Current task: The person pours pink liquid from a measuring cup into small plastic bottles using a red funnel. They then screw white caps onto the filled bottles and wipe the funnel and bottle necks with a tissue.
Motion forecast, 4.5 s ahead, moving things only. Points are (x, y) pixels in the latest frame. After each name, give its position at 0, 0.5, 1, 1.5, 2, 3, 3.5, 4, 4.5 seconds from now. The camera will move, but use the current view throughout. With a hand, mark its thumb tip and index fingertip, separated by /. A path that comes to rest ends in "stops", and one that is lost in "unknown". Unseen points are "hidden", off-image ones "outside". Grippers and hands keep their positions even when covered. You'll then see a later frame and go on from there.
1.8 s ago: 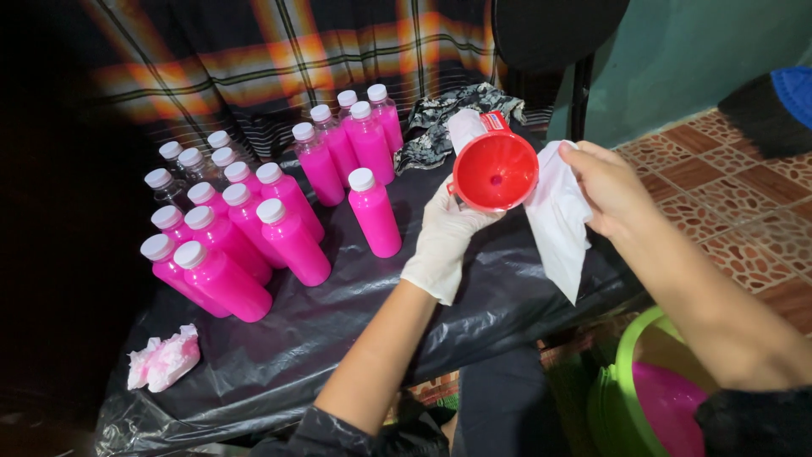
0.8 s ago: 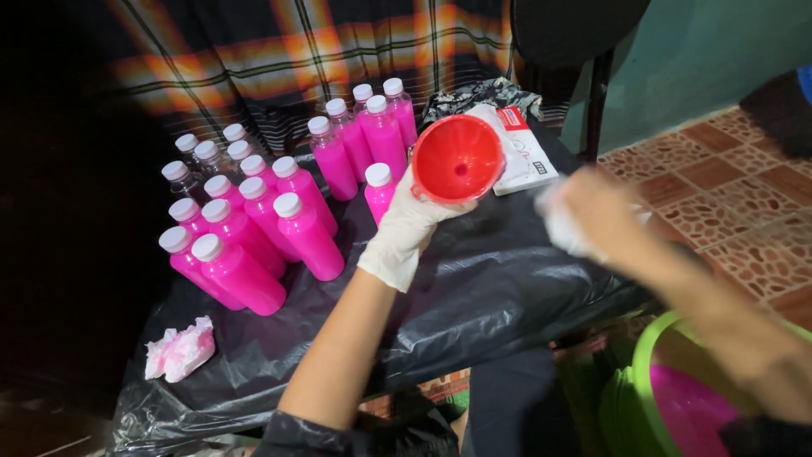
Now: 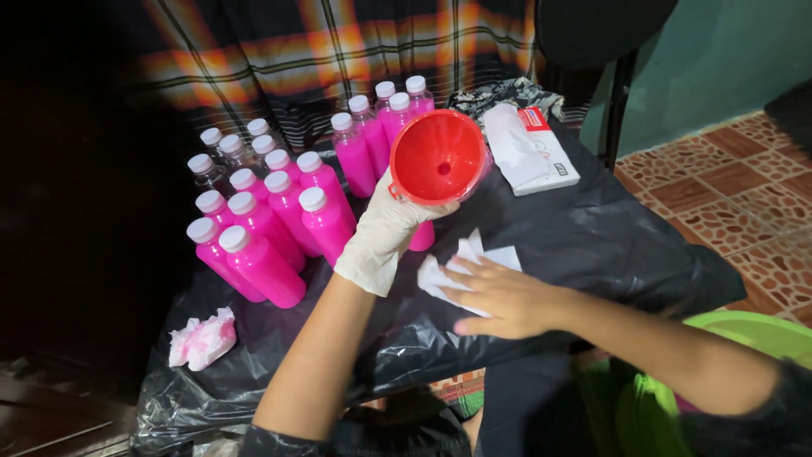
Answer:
red plastic funnel: (438, 159) (435, 156) (434, 158) (431, 168) (432, 170) (426, 169) (432, 172) (502, 178) (496, 183)
white tissue: (464, 272) (486, 188) (480, 249) (478, 243) (566, 169) (500, 161) (535, 219) (579, 293) (564, 279)
white and red tissue pack: (530, 150) (530, 150) (530, 150) (530, 150) (530, 110) (556, 156) stops
left hand: (458, 205)/(432, 143) (448, 200)/(426, 135) (453, 211)/(427, 140) (447, 219)/(425, 149) (450, 224)/(428, 149) (435, 223)/(419, 148) (443, 231)/(422, 150) (511, 230)/(490, 142) (517, 219)/(485, 176)
right hand: (462, 321)/(443, 282) (437, 214)/(429, 200) (468, 312)/(457, 269) (479, 283)/(476, 267) (535, 142)/(561, 136) (473, 152)/(480, 155) (453, 214)/(440, 207) (614, 316)/(583, 316) (598, 272)/(574, 277)

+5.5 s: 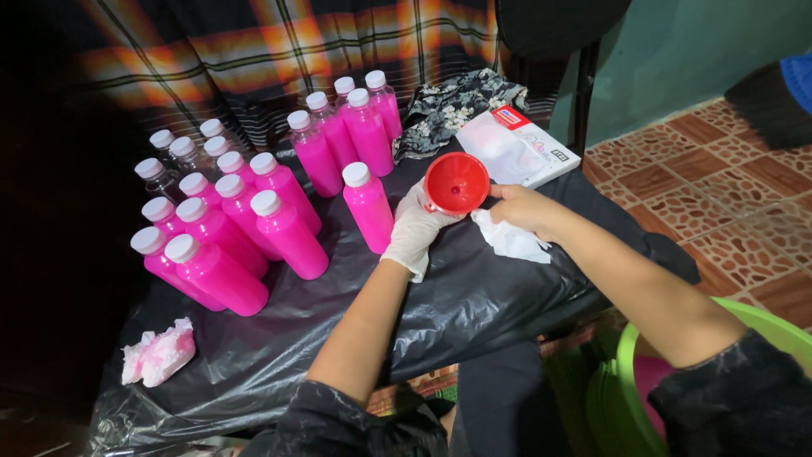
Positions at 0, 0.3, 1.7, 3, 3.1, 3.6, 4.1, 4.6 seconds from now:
red plastic funnel: (457, 184) (454, 185) (403, 208) stops
white tissue: (511, 237) (515, 238) (332, 189) (366, 185) (362, 186) (363, 184) (417, 145) (401, 186)
left hand: (481, 214)/(447, 173) (474, 226)/(433, 185) (402, 213)/(362, 197) (407, 213)/(381, 205) (408, 214)/(382, 206) (397, 215)/(372, 192) (393, 214)/(341, 178) (388, 249)/(314, 206)
right hand: (496, 219)/(479, 193) (496, 218)/(485, 200) (359, 185)/(344, 183) (373, 187)/(374, 168) (375, 188)/(369, 170) (379, 180)/(358, 165) (421, 140)/(401, 129) (349, 179)/(361, 155)

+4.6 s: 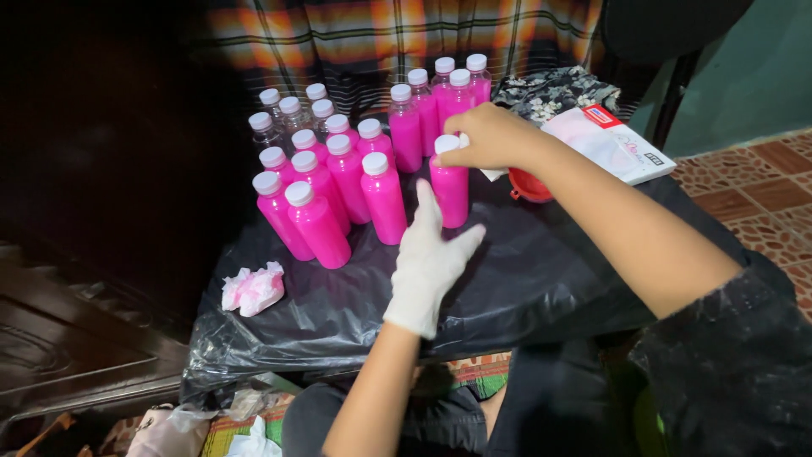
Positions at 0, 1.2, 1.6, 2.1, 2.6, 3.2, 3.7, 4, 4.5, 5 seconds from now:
white tissue: (490, 168) (377, 157) (371, 184) (386, 168) (390, 162) (423, 157) (346, 166) (302, 203) (294, 205) (350, 158)
capped bottle of pink liquid: (449, 183) (403, 136) stops
capped bottle of pink liquid: (384, 199) (375, 200) (375, 212) (377, 201) (389, 190) (403, 173) (346, 204) stops
capped bottle of pink liquid: (318, 226) (318, 226) (318, 226) (318, 226) (318, 226) (318, 226) (318, 226) (311, 238) (317, 235) (356, 210)
left hand: (476, 225)/(406, 175) (407, 210)/(343, 175) (403, 210)/(348, 169) (410, 209)/(354, 171) (414, 192)/(362, 157) (430, 184)/(377, 152) (346, 227)/(286, 203) (332, 232)/(274, 208) (342, 231)/(294, 211) (376, 213)/(325, 183)
right hand: (442, 153)/(453, 132) (399, 155)/(364, 130) (381, 167)/(362, 166) (391, 171)/(380, 152) (392, 167)/(394, 153) (419, 156)/(421, 145) (346, 176)/(346, 144) (295, 210)/(298, 183) (286, 209)/(310, 196) (344, 165)/(358, 149)

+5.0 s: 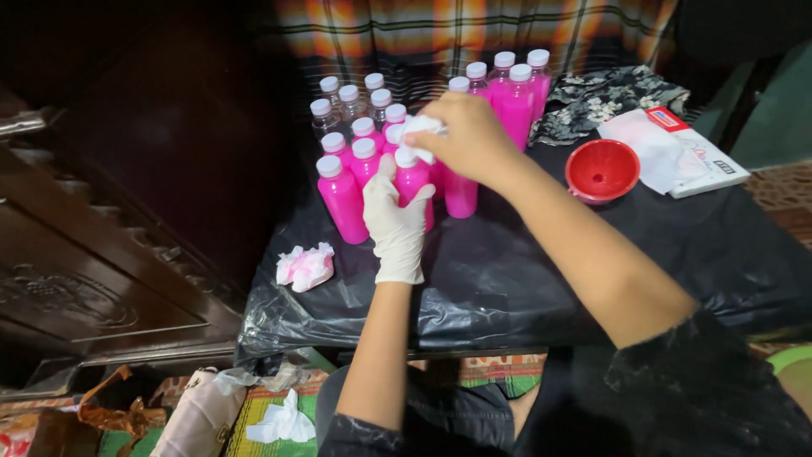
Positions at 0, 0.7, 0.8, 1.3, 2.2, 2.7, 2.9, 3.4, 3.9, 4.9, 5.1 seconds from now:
white tissue: (417, 135) (324, 165) (323, 168) (303, 136) (327, 171) (321, 148) (356, 127) (352, 148) (354, 152) (328, 123) (332, 148)
left hand: (433, 192)/(387, 159) (364, 189)/(309, 163) (363, 190)/(313, 164) (369, 183)/(320, 156) (366, 188)/(321, 165) (367, 189)/(316, 163) (370, 194)/(300, 159) (379, 168)/(306, 101) (383, 169)/(307, 99) (299, 133)/(278, 103) (347, 161)/(345, 134)
right hand: (411, 141)/(425, 127) (327, 163)/(319, 152) (326, 173)/(320, 161) (311, 141)/(302, 120) (340, 174)/(327, 167) (336, 157)/(340, 150) (365, 132)/(359, 125) (364, 153)/(347, 140) (364, 156)/(351, 144) (332, 122)/(323, 115) (343, 150)/(329, 146)

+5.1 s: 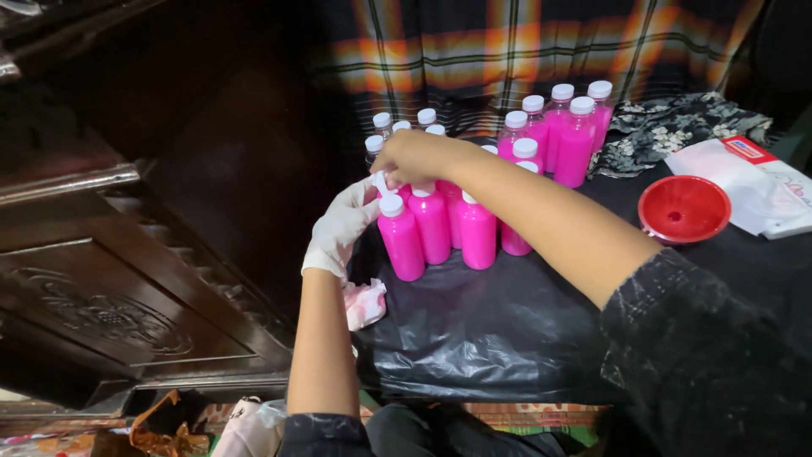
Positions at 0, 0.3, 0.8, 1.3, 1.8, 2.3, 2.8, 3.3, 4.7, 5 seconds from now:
white tissue: (381, 184) (381, 185) (401, 143) (409, 170) (410, 166) (452, 142) (448, 153) (446, 157) (531, 85) (541, 79)
empty clear bottle with white cap: (435, 132) (435, 132) hidden hidden hidden hidden hidden hidden hidden (457, 121)
left hand: (398, 200)/(395, 172) (398, 196)/(397, 188) (393, 187)/(388, 161) (405, 185)/(414, 157) (398, 179)/(414, 159) (445, 159)/(447, 127) (445, 169)/(458, 130) (449, 175)/(452, 141) (496, 150)/(491, 142) (452, 100)/(433, 106)
right hand: (391, 187)/(378, 183) (398, 186)/(395, 183) (409, 156)/(408, 148) (416, 176)/(420, 165) (413, 172)/(422, 161) (456, 146)/(464, 141) (455, 159)/(450, 152) (453, 159)/(451, 147) (529, 86)/(529, 79) (538, 81)/(540, 75)

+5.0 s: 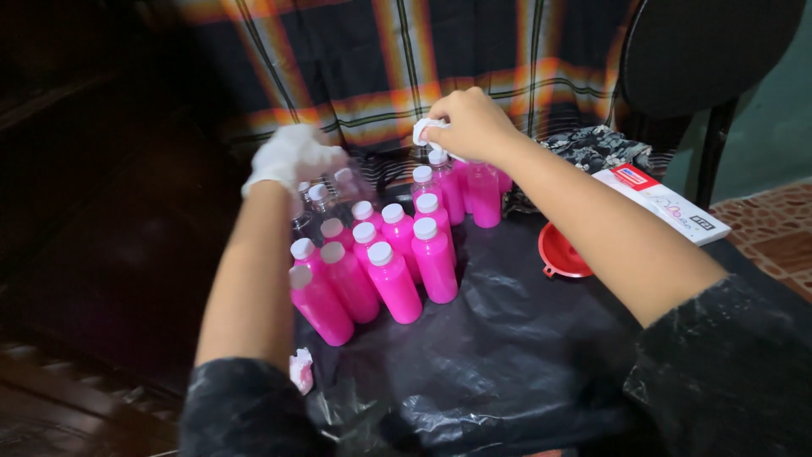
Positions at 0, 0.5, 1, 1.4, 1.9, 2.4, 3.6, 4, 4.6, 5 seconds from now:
white tissue: (428, 132) (444, 134) (472, 125) (473, 154) (470, 157) (468, 160) (474, 110) (460, 126) (436, 153) (527, 98)
empty clear bottle with white cap: (349, 182) (321, 208) (321, 209) (320, 207) (319, 206) (327, 210) stops
left hand: (343, 163)/(331, 167) (322, 207)/(308, 206) (315, 221)/(314, 212) (322, 217)/(320, 207) (327, 210)/(321, 199) (334, 194)/(324, 175) (425, 166)/(427, 162) (420, 184)/(416, 184) (424, 201)/(421, 192) (472, 182)/(466, 188)
right hand: (424, 135)/(427, 128) (440, 134)/(445, 122) (476, 129)/(471, 115) (477, 156)/(469, 147) (474, 161)/(470, 152) (473, 158)/(469, 155) (477, 112)/(478, 109) (450, 138)/(450, 137) (442, 151)/(445, 145) (524, 107)/(532, 82)

